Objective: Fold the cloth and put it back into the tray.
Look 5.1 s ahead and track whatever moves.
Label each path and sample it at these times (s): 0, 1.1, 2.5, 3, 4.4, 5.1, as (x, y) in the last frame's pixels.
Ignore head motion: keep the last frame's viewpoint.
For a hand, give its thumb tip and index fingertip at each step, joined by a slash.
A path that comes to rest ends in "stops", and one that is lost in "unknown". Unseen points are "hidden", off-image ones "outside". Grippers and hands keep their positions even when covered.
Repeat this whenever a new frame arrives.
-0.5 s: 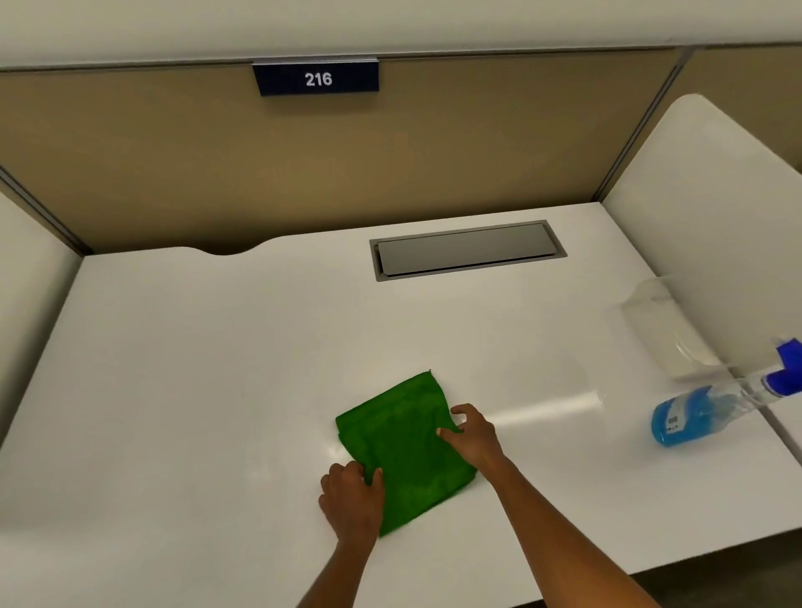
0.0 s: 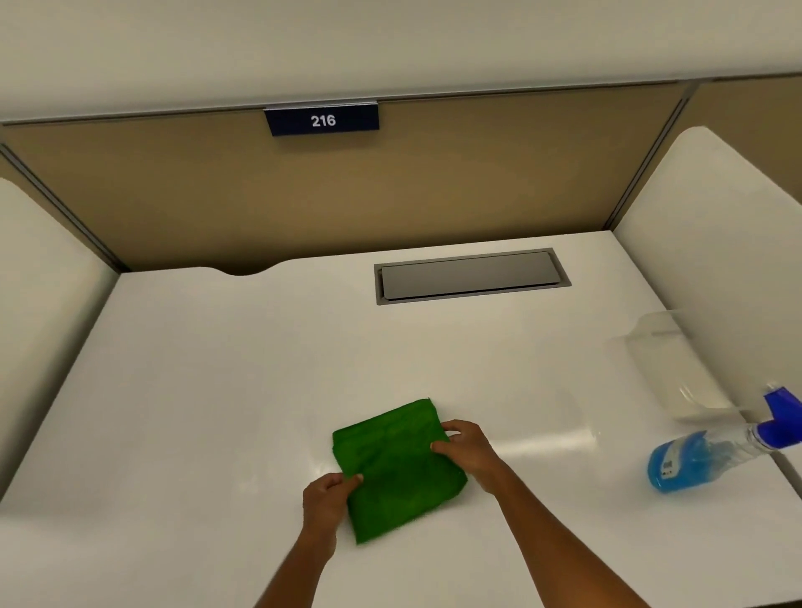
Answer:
green cloth: (397, 469) (453, 460) (461, 402) (460, 391) (451, 397) (601, 284)
left hand: (362, 483)/(353, 492) (402, 437)/(400, 430) (427, 375)/(430, 343) (428, 334)/(408, 334) (433, 407)/(426, 352) (563, 266)/(577, 254)
right hand: (428, 447)/(434, 431) (493, 452)/(498, 442) (455, 388)/(453, 381) (457, 363)/(453, 359) (473, 400)/(471, 363) (633, 261)/(625, 244)

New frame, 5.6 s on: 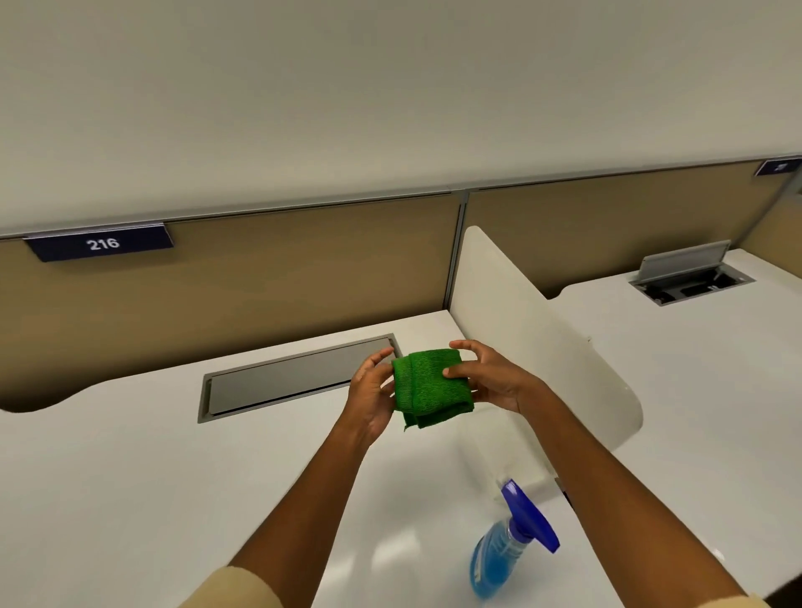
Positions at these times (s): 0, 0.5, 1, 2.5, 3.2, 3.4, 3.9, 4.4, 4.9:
green cloth: (432, 386) (496, 413) (509, 440) (512, 462) stops
blue spray bottle: (505, 543) (505, 543) (505, 543) (505, 543) (509, 542) (500, 538) (501, 445) (511, 380) (502, 394)
left hand: (399, 366)/(399, 353) (478, 413)/(461, 402) (483, 431)/(456, 421) (472, 482)/(448, 443) (467, 512)/(445, 467) (462, 510)/(439, 465) (451, 464)/(429, 426) (454, 433)/(433, 400) (454, 427)/(434, 397)
right hand: (443, 375)/(446, 348) (500, 398)/(502, 383) (510, 426)/(515, 414) (514, 548)/(514, 462) (493, 538)/(514, 493) (479, 534)/(501, 497) (487, 437)/(498, 420) (499, 370)/(521, 360) (492, 382)/(515, 374)

